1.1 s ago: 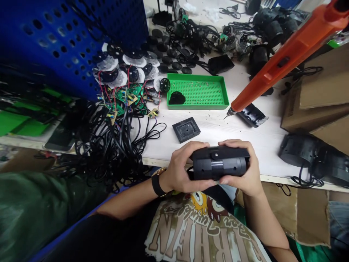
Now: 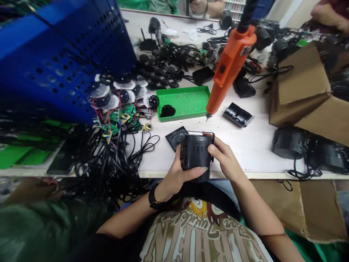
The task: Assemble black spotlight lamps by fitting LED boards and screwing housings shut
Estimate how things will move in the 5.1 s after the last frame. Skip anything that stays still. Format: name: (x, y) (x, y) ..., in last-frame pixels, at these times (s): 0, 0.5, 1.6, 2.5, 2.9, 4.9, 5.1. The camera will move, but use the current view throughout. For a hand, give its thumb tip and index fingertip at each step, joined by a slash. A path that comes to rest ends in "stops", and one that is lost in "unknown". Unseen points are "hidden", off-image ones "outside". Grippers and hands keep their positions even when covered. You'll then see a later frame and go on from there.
black spotlight lamp with bracket: (196, 156) (181, 153) (169, 151) (186, 160) (191, 161) (187, 151) (192, 148)
orange electric screwdriver: (227, 69) (227, 69) hidden (267, 144) (249, 165) (245, 77) (245, 77)
left hand: (203, 168)/(194, 145) (189, 169)/(177, 144) (178, 155)/(164, 149) (196, 167)/(180, 154) (201, 168)/(186, 152) (172, 142)/(193, 142) (177, 138)/(191, 136)
right hand: (207, 146)/(202, 134) (216, 109)/(235, 86) unknown

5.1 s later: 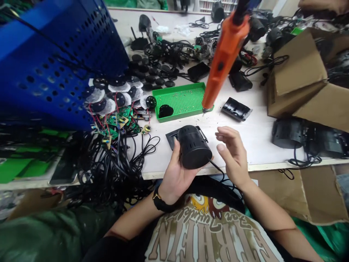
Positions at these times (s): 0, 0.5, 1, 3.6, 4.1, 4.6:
black spotlight lamp with bracket: (194, 146) (185, 150) (177, 149) (268, 127) (276, 129) (276, 129)
orange electric screwdriver: (224, 62) (224, 62) (264, 67) (227, 74) stops
black housing half shell: (236, 110) (236, 110) (236, 110) (236, 110) (236, 110) (221, 141)
left hand: (178, 138)/(191, 135) (170, 143)/(202, 141) (167, 151)/(181, 143) unknown
right hand: (218, 146)/(218, 131) (216, 133)/(231, 111) (224, 91)/(228, 74) (265, 133)/(289, 123) (236, 119)/(246, 101) (230, 143)/(221, 124)

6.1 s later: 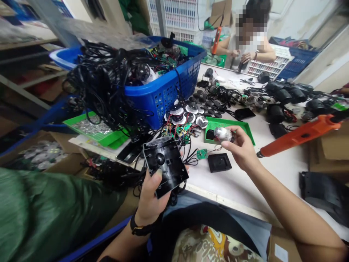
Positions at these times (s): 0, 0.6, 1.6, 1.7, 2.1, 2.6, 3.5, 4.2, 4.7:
black housing half shell: (165, 166) (175, 162) (115, 159) (114, 164) (122, 189) (165, 182) (171, 178) (119, 167) (133, 196)
round LED module with wired board: (222, 135) (243, 158) (241, 102) (238, 110) (198, 135) (201, 123) stops
round LED module with board and power cord: hidden hidden hidden hidden hidden hidden hidden (201, 95) (197, 123)
left hand: (157, 169)/(166, 150) (179, 161)/(180, 154) (125, 162)/(126, 147) (120, 167)/(133, 154) (108, 194)/(135, 176) (158, 186)/(177, 173) (167, 179)/(180, 169) (106, 172)/(133, 153) (114, 206)/(153, 181)
right hand: (222, 143)/(226, 131) (245, 162)/(245, 153) (247, 100)/(240, 109) (240, 109)/(237, 117) (192, 143)/(196, 132) (204, 116)/(213, 112) (207, 117)/(209, 114) (200, 106)/(196, 82) unknown

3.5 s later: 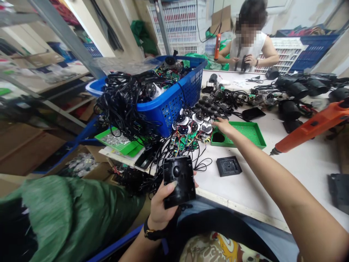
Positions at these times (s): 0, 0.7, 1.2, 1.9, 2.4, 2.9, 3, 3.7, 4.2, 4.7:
black housing half shell: (179, 181) (134, 172) (145, 199) (129, 166) (119, 177) (103, 181) (105, 180) (114, 186) (120, 217) (217, 191)
round LED module with board and power cord: hidden (201, 103) (198, 129) (193, 174) (187, 177) (172, 184) (172, 184) (171, 182) (179, 170) (267, 171)
left hand: (174, 182)/(186, 173) (124, 176)/(145, 160) (130, 205)/(162, 184) (92, 166)/(140, 142) (95, 176)/(124, 154) (82, 185)/(113, 158) (80, 183)/(107, 160) (97, 190)/(124, 166) (116, 226)/(138, 201) (218, 190)/(218, 177)
right hand: (212, 121)/(214, 118) (201, 113)/(195, 92) unknown

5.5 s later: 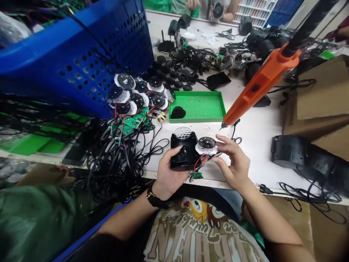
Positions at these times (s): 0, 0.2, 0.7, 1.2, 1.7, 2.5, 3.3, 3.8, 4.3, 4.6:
black housing half shell: (184, 151) (186, 150) (192, 155) (192, 155) (191, 155) (191, 155) (193, 158) (195, 162) (191, 160) (192, 163)
round LED module with board and power cord: (207, 144) (211, 146) (196, 149) (196, 152) (195, 153) (195, 155) (196, 160) (195, 163) stops
left hand: (182, 147)/(191, 146) (185, 146)/(195, 145) (180, 142)/(203, 147) (179, 140)/(202, 146) (177, 140)/(200, 147) (181, 140)/(201, 144) (191, 153)/(197, 148) (196, 164)/(194, 148) (189, 157)/(194, 150) (191, 160)/(192, 150)
right hand: (214, 156)/(217, 150) (222, 156)/(217, 158) (203, 147)/(206, 150) (202, 150)/(205, 154) (201, 151)/(204, 155) (202, 152)/(204, 155) (201, 153)/(197, 142) (204, 156)/(194, 147) (206, 149)/(194, 147) (197, 161)/(192, 148)

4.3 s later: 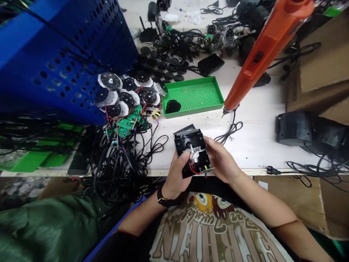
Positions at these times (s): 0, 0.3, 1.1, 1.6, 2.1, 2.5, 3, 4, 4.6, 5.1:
black housing half shell: (192, 152) (193, 155) (164, 139) (173, 142) (177, 143) (171, 139) (167, 138) (174, 142) stops
round LED module with board and power cord: (194, 154) (194, 156) (166, 140) (174, 147) (181, 150) (172, 143) (169, 141) (177, 145) (177, 146) (180, 149)
left hand: (188, 150)/(194, 142) (191, 153)/(192, 142) (153, 131)/(170, 129) (157, 140)/(167, 123) (183, 166)/(177, 130) (184, 151)/(177, 132) (183, 146)/(164, 124) (192, 151)/(160, 131) (192, 151)/(165, 129) unknown
right hand: (205, 139)/(193, 139) (198, 152)/(191, 141) (200, 169)/(198, 149) (196, 155)/(192, 155) (191, 151)/(195, 155) (202, 154)/(198, 139) (209, 161)/(202, 153) (203, 159)/(194, 151) (203, 157)/(196, 154) (204, 154)/(197, 153)

